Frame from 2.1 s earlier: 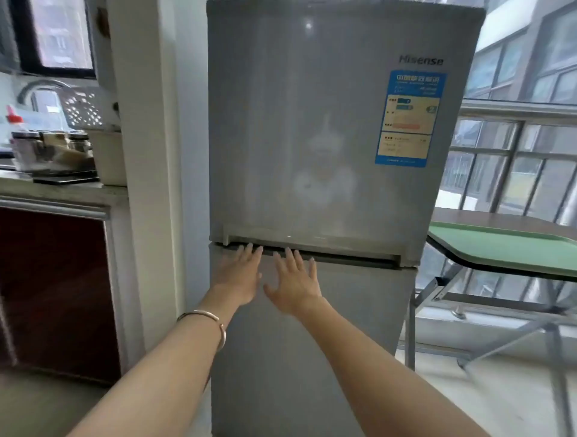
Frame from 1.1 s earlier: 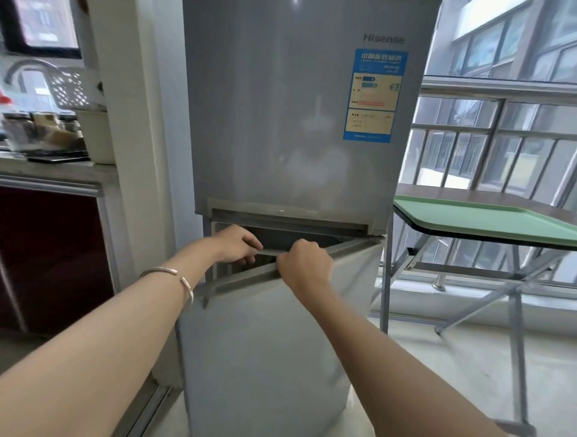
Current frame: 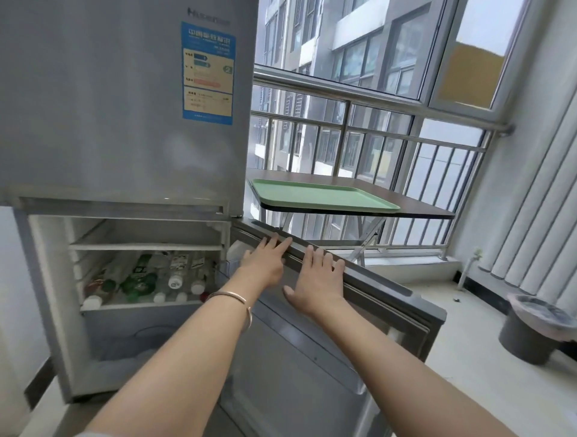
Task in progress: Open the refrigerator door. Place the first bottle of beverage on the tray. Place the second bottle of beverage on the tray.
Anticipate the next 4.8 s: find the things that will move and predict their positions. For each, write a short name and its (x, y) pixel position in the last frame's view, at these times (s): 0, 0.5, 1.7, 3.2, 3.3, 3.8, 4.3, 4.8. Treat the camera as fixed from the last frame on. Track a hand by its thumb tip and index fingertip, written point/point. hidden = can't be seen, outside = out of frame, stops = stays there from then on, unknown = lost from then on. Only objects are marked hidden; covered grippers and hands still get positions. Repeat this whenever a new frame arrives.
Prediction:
grey lower refrigerator door: (320, 360) (282, 293) stops
pale drink bottle with white cap and green neck band: (179, 268) hidden (169, 268) (284, 156) (283, 155) (282, 167) stops
left hand: (281, 259)/(290, 237) (187, 250)/(189, 259) (169, 286)/(169, 276) (280, 148)/(286, 162) (278, 149)/(277, 158) (269, 141)/(273, 152) (164, 232)/(161, 245) (157, 265)/(158, 273)
right hand: (285, 284)/(314, 244) (194, 250)/(193, 250) (176, 273)/(171, 252) (278, 175)/(280, 178) (278, 173)/(279, 177) (278, 154)/(273, 159) (164, 240)/(166, 249) (166, 292)/(168, 276)

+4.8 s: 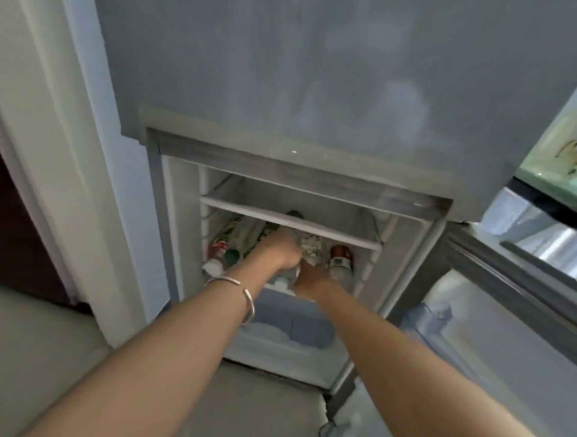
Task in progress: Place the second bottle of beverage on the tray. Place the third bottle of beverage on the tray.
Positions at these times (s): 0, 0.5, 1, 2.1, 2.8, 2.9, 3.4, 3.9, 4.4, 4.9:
clear bottle with yellow label: (311, 248) (313, 251) (335, 300) outside outside stops
green-capped water bottle with green and white label: (291, 227) (291, 227) (291, 227) (291, 227) (291, 227) (291, 227) (291, 227) (291, 227) (285, 235) (305, 279)
left hand: (293, 251)/(293, 262) (282, 256)/(277, 260) (334, 299)/(330, 243) outside outside outside (331, 184)/(333, 219) (244, 245)/(240, 249) (240, 245)/(240, 257) (301, 291)/(301, 253)
right hand: (295, 286)/(299, 261) (316, 276)/(309, 250) (339, 242)/(330, 222) outside outside outside (339, 188)/(337, 187) (275, 279)/(271, 250) (289, 261)/(284, 246) (296, 213)/(314, 193)

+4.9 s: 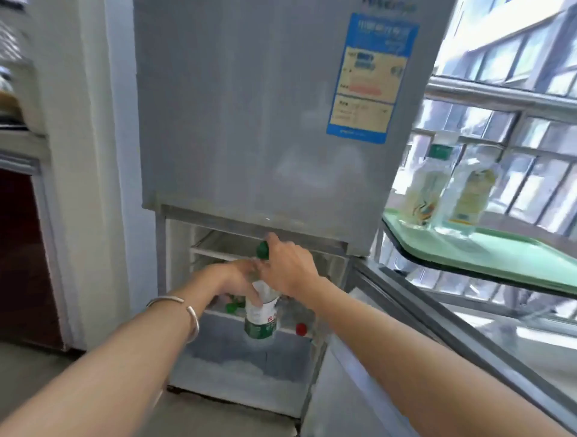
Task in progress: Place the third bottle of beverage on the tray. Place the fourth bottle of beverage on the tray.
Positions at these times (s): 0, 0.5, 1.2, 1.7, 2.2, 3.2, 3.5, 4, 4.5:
green-capped water bottle with green and white label: (261, 299) (429, 174) (447, 186) stops
unlabelled clear bottle with green cap: hidden hidden hidden hidden hidden (221, 274) (241, 305) (403, 168) (498, 195)
left hand: (259, 307)/(261, 283) (456, 166)/(439, 155) (441, 184)/(443, 198) (367, 180)/(376, 185) (234, 251)/(238, 259) (209, 289)/(206, 277) (245, 311)/(244, 294) (446, 137)/(418, 130) (498, 198)/(487, 215)
right hand: (254, 255)/(266, 243) (425, 205)/(440, 178) (421, 201)/(443, 201) (383, 185)/(385, 186) (235, 283)/(235, 275) (219, 283)/(214, 270) (229, 270)/(243, 255) (388, 195)/(423, 163) (484, 201)/(518, 195)

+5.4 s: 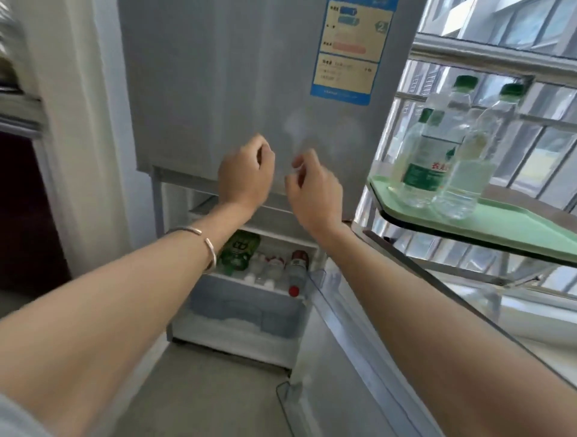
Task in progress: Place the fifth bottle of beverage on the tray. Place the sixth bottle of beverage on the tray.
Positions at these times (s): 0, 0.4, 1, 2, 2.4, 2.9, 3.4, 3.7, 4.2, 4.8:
red-capped water bottle with red label: (297, 271) (297, 271) (292, 270) (310, 196) (454, 121) (449, 154) stops
white-capped water bottle with red and white label: (273, 271) (273, 271) (273, 271) (273, 271) (273, 271) (273, 271) (273, 271) (272, 270) (271, 269) (259, 275)
left hand: (264, 146)/(266, 160) (237, 230)/(238, 236) (251, 248)/(253, 252) (324, 191)/(330, 178) (489, 96)/(453, 109) (453, 137)/(450, 166) (295, 222)/(295, 235) (239, 260)/(239, 270) (241, 271)/(241, 280) (260, 282)/(264, 262)
right hand: (295, 173)/(295, 167) (268, 279)/(281, 266) (285, 297)/(286, 287) (317, 143)/(341, 115) (417, 159)/(457, 138) (403, 182)/(445, 170) (302, 191)/(299, 193) (248, 266)/(250, 263) (262, 295)/(263, 281) (255, 245)/(263, 231)

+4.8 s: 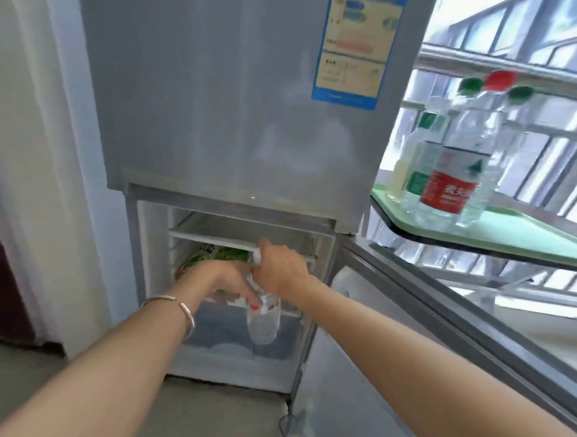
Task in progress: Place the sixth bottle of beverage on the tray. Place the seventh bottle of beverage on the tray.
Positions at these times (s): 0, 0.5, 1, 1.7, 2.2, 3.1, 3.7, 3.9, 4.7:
white-capped water bottle with red and white label: (262, 302) (466, 116) (562, 142) (558, 157) stops
white-capped water bottle with red and white label: hidden hidden hidden hidden hidden (248, 278) (301, 242) (404, 170) outside
left hand: (262, 310)/(263, 283) (519, 101)/(459, 105) (553, 155)/(521, 162) (411, 151)/(416, 173) (212, 254)/(210, 265) (216, 276)/(216, 277) (308, 257)/(306, 239) (450, 169)/(421, 151) outside
right hand: (255, 266)/(262, 249) (416, 179)/(469, 121) (494, 177)/(540, 161) (489, 185)/(483, 182) (231, 281)/(232, 275) (246, 284)/(242, 275) (317, 188)/(329, 173) (399, 206)/(441, 152) (545, 203)/(551, 199)

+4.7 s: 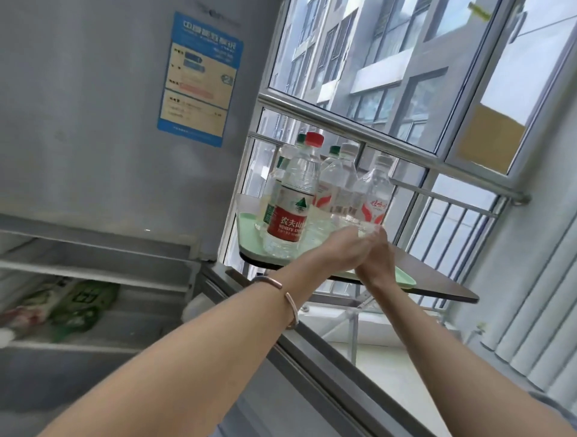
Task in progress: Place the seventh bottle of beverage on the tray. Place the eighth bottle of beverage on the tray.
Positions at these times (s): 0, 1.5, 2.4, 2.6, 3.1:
large green tea bottle: (83, 308) (83, 308) (94, 346) (135, 304) (318, 181)
left hand: (377, 228)/(367, 237) (11, 300)/(11, 317) (69, 358)/(107, 309) (122, 313)/(150, 266) (358, 151)/(310, 124)
right hand: (351, 236)/(361, 233) (55, 354)/(55, 329) (68, 310)/(88, 283) (121, 256)/(144, 228) (308, 193)/(327, 196)

